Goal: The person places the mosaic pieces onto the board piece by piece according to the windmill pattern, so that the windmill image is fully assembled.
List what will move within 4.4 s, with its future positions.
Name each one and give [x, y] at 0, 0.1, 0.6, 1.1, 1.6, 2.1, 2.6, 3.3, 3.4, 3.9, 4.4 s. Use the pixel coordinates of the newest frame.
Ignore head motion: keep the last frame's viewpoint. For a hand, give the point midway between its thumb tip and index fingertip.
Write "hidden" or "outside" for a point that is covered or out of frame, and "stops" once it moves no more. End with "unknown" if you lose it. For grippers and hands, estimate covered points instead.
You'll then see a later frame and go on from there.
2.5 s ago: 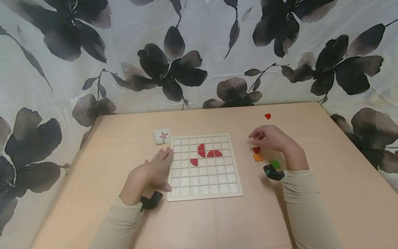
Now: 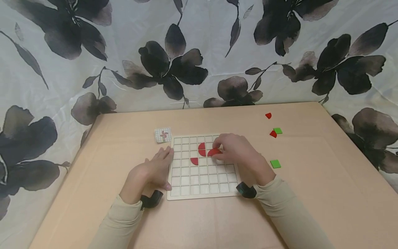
red quarter-circle tile: [217, 151] [213, 153] [203, 159] stops
red quarter-circle tile: [269, 116] [269, 116] [269, 116] [269, 116] [269, 116] [269, 116] [269, 116] [269, 116] [269, 115] [271, 119] [265, 124]
right hand: [213, 155] [210, 157] [202, 161] [201, 163] [201, 163] [201, 162] [248, 120] [269, 115] [269, 115] [269, 120] [263, 125]

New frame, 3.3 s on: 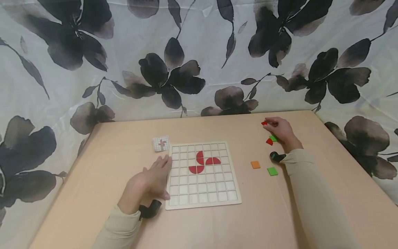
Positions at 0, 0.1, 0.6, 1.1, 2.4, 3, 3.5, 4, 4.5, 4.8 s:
red quarter-circle tile: [264, 123] [264, 123] [266, 126] [261, 131] [245, 144] [247, 144] [232, 147] [219, 155] [211, 162] [209, 165]
right hand: [265, 122] [265, 122] [264, 127] [259, 132] [243, 145] [244, 146] [229, 149] [215, 157] [208, 166] [206, 168]

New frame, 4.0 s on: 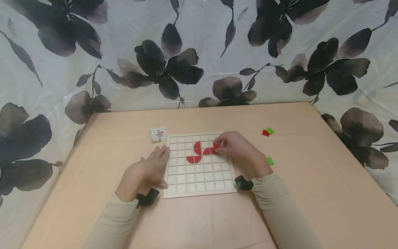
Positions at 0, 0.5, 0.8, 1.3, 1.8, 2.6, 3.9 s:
red quarter-circle tile: [216, 147] [209, 153] [207, 157] stops
right hand: [213, 148] [205, 157] [203, 159] [203, 159] [203, 159] [204, 160] [267, 130]

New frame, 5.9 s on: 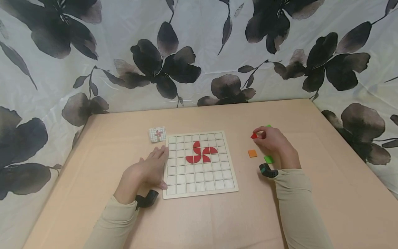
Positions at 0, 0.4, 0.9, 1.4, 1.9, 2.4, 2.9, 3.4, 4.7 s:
red quarter-circle tile: [254, 136] [253, 138] [252, 138] [250, 138] [240, 140] [226, 146] [213, 156] [207, 162] [205, 163]
right hand: [255, 138] [255, 139] [254, 139] [251, 141] [241, 143] [226, 148] [212, 159] [208, 166] [205, 168]

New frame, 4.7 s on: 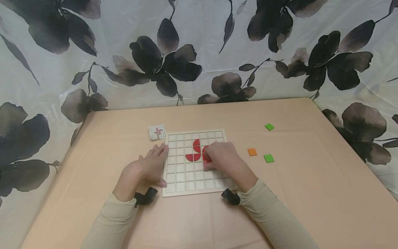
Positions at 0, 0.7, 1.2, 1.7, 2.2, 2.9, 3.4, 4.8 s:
right hand: [206, 168] [207, 165] [205, 161] [206, 159] [216, 145] [277, 123] [274, 129] [270, 125]

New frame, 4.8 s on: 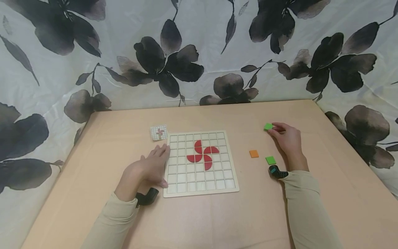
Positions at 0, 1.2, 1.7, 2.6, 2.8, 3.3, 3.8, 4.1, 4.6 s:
green square tile: [268, 127] [226, 131] [203, 150] [199, 164] stops
right hand: [271, 126] [229, 133] [206, 153] [201, 167] stops

